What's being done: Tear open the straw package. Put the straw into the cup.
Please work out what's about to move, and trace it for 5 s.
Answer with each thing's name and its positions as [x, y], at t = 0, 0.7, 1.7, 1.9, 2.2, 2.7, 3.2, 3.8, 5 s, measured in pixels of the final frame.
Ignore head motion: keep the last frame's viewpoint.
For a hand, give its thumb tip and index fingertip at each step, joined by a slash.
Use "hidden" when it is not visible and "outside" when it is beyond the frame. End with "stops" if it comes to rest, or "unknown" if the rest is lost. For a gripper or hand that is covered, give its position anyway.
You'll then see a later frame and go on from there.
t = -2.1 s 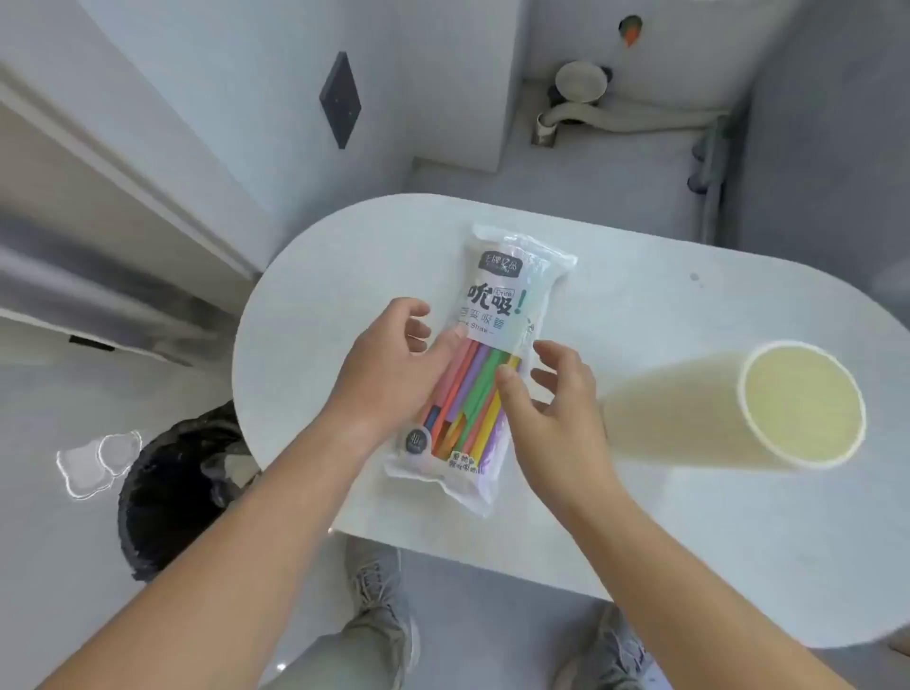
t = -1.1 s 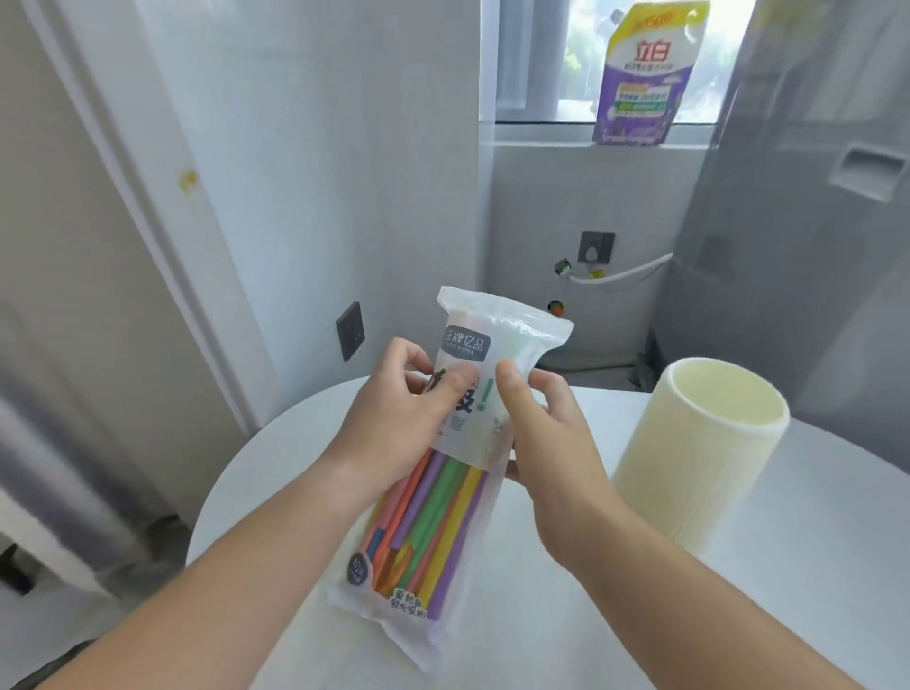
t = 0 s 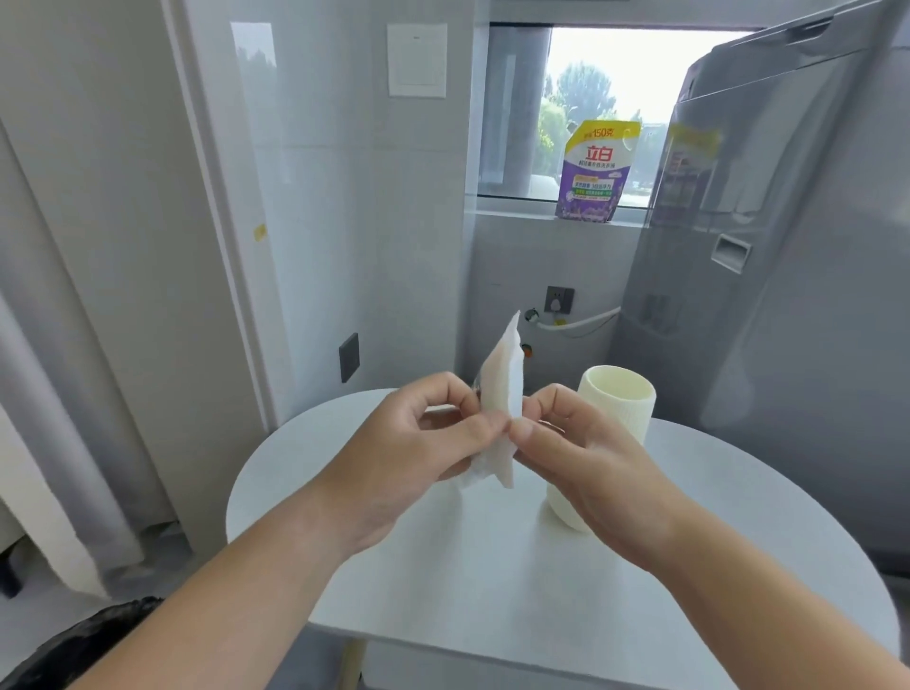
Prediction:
plastic straw package: [495, 405] [490, 431] [486, 425] [492, 424] [480, 425] [423, 406] [411, 337] [398, 350] [394, 384]
bunch of blue, green and pink straws: hidden hidden hidden hidden hidden hidden hidden [548, 459] [570, 421]
left hand: [507, 414]/[478, 438] [484, 428]/[488, 442] [499, 427]/[502, 443] [467, 418]/[475, 432] [465, 395]/[464, 421] [401, 362]/[467, 378] [470, 336]/[460, 330] [462, 348]/[453, 349] [459, 355]/[464, 367]
right hand: [503, 429]/[519, 444] [485, 447]/[511, 457] [507, 436]/[507, 460] [529, 437]/[532, 455] [541, 438]/[546, 451] [505, 437]/[488, 430] [577, 426]/[531, 434] [556, 440]/[538, 463] [594, 420]/[596, 421]

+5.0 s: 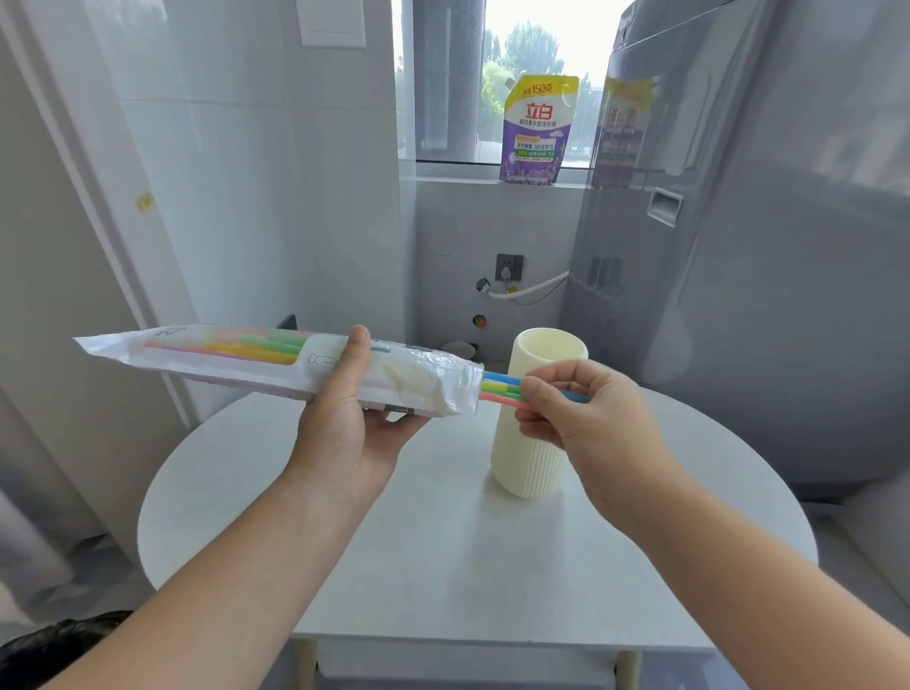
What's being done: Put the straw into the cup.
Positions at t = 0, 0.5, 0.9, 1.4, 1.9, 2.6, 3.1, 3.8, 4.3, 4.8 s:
plastic straw package: [296, 364] [308, 368] [323, 372] [317, 392] [302, 398] [284, 402] [277, 399] [283, 362] [296, 317] [296, 361]
bunch of blue, green and pink straws: [498, 388] [518, 354] [548, 342] [587, 280] [708, 202] [614, 248] [562, 335] [587, 320] stops
bunch of yellow, pink and blue straws: hidden hidden hidden hidden [471, 345] [460, 349] [455, 349] [486, 344] [513, 411] [502, 387]
left hand: [373, 326]/[385, 339] [384, 328]/[389, 333] [396, 327]/[404, 331] [377, 337]/[388, 344] [362, 345]/[368, 355] [349, 349]/[360, 354] [344, 345]/[356, 350] [357, 320]/[367, 320] [407, 326]/[387, 307] [386, 339]/[385, 331]
right hand: [523, 385]/[523, 386] [552, 342]/[556, 344] [567, 312]/[557, 329] [645, 213]/[613, 256] [773, 107]/[746, 158] [612, 180]/[605, 224] [545, 278]/[557, 304] [546, 295]/[543, 346] [513, 375]/[497, 405] [523, 338]/[514, 373]

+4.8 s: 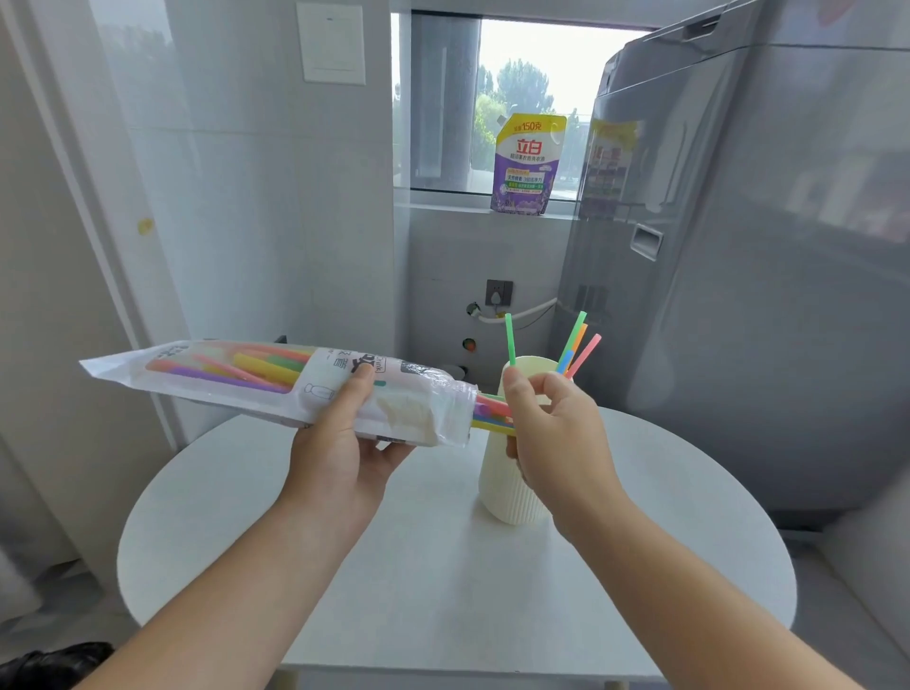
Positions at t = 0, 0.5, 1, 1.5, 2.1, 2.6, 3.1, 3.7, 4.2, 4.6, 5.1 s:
plastic straw package: [291, 386] [289, 398] [282, 402] [295, 403] [279, 419] [284, 419] [293, 419] [299, 417] [302, 415] [299, 409] [290, 412]
bunch of yellow, pink and blue straws: [491, 414] [489, 395] [499, 380] [511, 389] [598, 316] [668, 255] [673, 236] [560, 325] [548, 365] stops
bunch of green, orange and pink straws: hidden hidden hidden hidden hidden [461, 396] [476, 408] [482, 417] [487, 420] [481, 419] [488, 416]
left hand: [380, 366]/[379, 358] [368, 366]/[366, 358] [358, 360]/[360, 356] [374, 369]/[372, 365] [346, 372]/[350, 371] [357, 381]/[357, 379] [368, 384]/[364, 378] [373, 388]/[373, 380] [379, 387]/[378, 380] [373, 380]/[378, 373] [369, 384]/[370, 377]
right hand: [511, 367]/[503, 400] [534, 358]/[534, 387] [579, 337]/[578, 358] [539, 350]/[524, 369] [644, 259]/[618, 285] [696, 190]/[675, 222] [694, 163]/[680, 204] [532, 284]/[559, 305] [561, 247]/[581, 240] [503, 393]/[501, 428] [550, 384]/[540, 406]

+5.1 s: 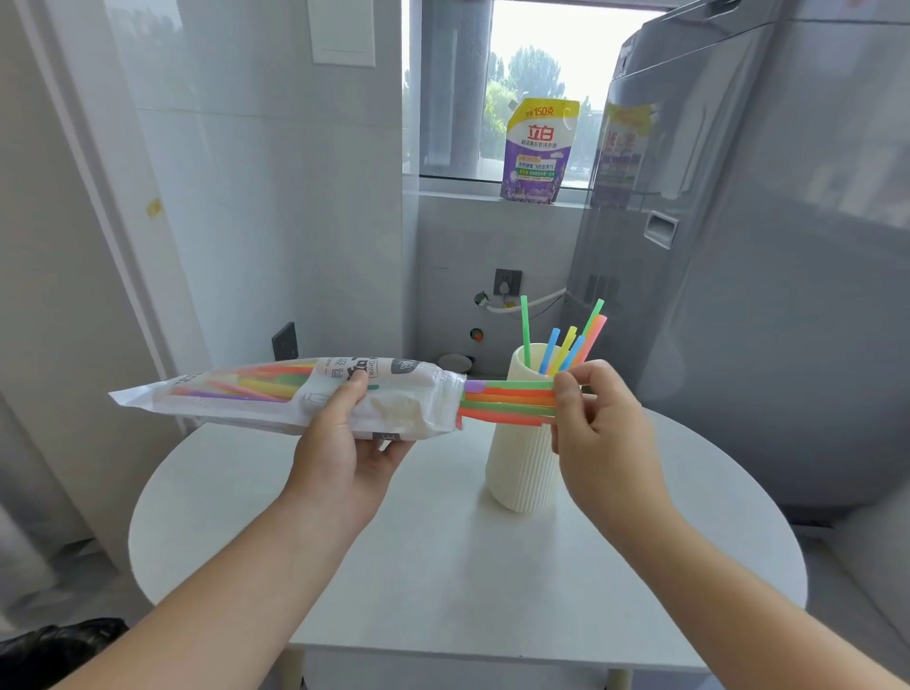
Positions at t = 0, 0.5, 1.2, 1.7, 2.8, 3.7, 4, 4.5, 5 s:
plastic straw package: [299, 396] [298, 396] [317, 403] [307, 405] [297, 412] [301, 410] [299, 406] [314, 395] [297, 396]
bunch of green, orange and pink straws: [498, 403] [502, 399] [532, 394] [585, 361] [750, 234] [558, 344] stops
bunch of red, orange, yellow and green straws: hidden hidden hidden hidden [481, 401] [489, 408] [489, 405] [500, 414] [515, 401]
right hand: [561, 370]/[550, 393] [551, 365]/[544, 391] [554, 355]/[536, 380] [607, 313]/[584, 347] [744, 183]/[716, 230] [557, 254]/[592, 255] [563, 305]/[575, 365] [518, 390]/[512, 420] [571, 362]/[548, 405]

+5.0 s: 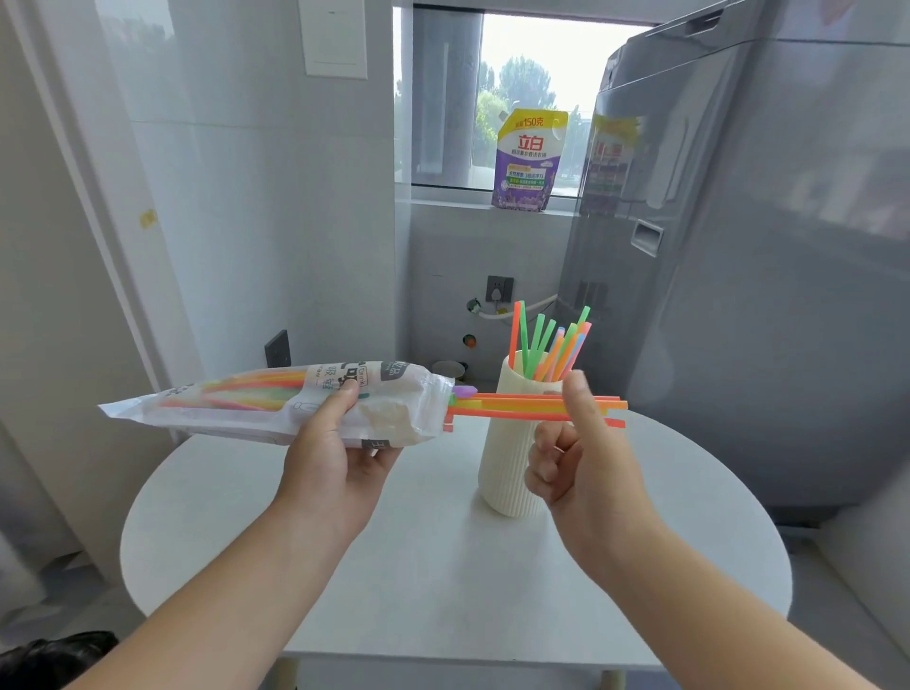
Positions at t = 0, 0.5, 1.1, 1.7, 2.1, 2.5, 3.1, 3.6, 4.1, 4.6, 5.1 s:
plastic straw package: [290, 404] [303, 411] [288, 416] [291, 417] [294, 416] [292, 415] [274, 406] [321, 402] [296, 380] [291, 408] [301, 417]
bunch of red, orange, yellow and green straws: [505, 407] [530, 398] [706, 272] [630, 278] [561, 336] [556, 361] stops
bunch of purple, green and yellow straws: hidden hidden [456, 411] [458, 414] [460, 415] [458, 412] [452, 407] [507, 442] [503, 443] [504, 410] [549, 378]
left hand: [370, 376]/[368, 365] [379, 383]/[381, 375] [364, 390]/[363, 381] [369, 392]/[366, 382] [372, 394]/[370, 384] [368, 389]/[367, 379] [354, 380]/[355, 370] [402, 393]/[393, 378] [389, 376]/[374, 355] [373, 385]/[372, 373] [380, 392]/[382, 382]
right hand: [558, 368]/[537, 410] [554, 366]/[523, 392] [710, 226]/[679, 267] [621, 241]/[619, 279] [540, 279]/[570, 309] [574, 262]/[592, 303] [585, 387]/[557, 426] [517, 417]/[494, 444] [515, 438]/[501, 443] [552, 390]/[548, 409] [573, 344]/[555, 370]

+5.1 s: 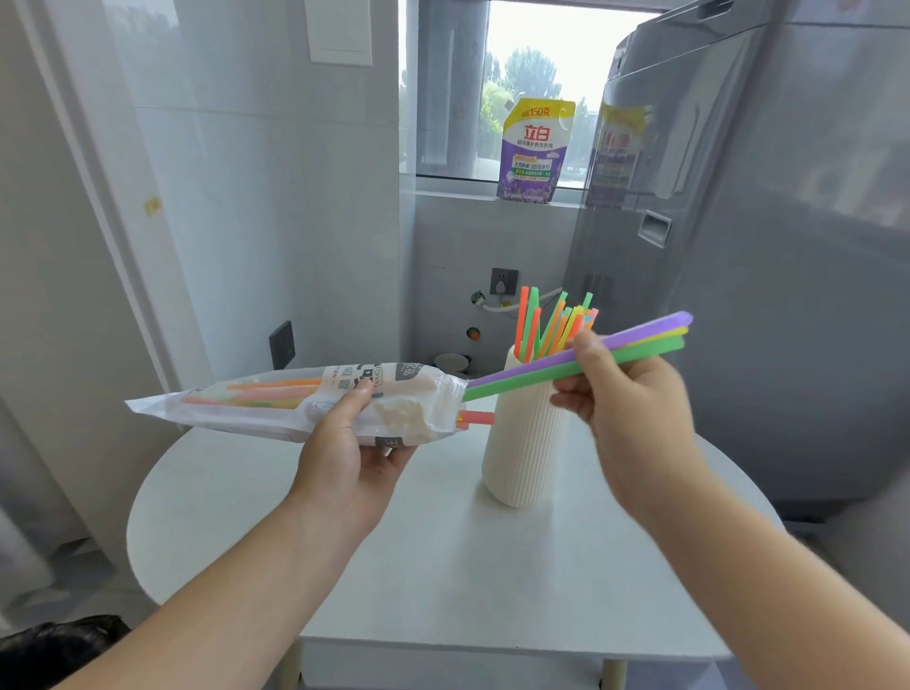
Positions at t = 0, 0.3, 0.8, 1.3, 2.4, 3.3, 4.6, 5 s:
plastic straw package: [306, 404] [297, 407] [302, 407] [310, 405] [303, 374] [322, 400] [306, 407] [306, 411]
bunch of purple, green and yellow straws: [555, 367] [668, 274] [658, 260] [556, 341] [543, 357] stops
bunch of red and yellow straws: [476, 418] [465, 415] [471, 425] [478, 430] [491, 439] [496, 440] [510, 400] [537, 372]
left hand: [385, 380]/[387, 370] [375, 380]/[377, 371] [380, 382]/[380, 372] [389, 385]/[387, 375] [390, 368]/[386, 352] [403, 401]/[392, 387] [384, 393]/[379, 382] [384, 393]/[378, 383]
right hand: [580, 333]/[561, 359] [684, 229]/[662, 261] [664, 216]/[657, 248] [547, 289]/[583, 273] [531, 400]/[490, 451] [508, 419]/[491, 447] [576, 369]/[569, 389] [591, 336]/[572, 360]

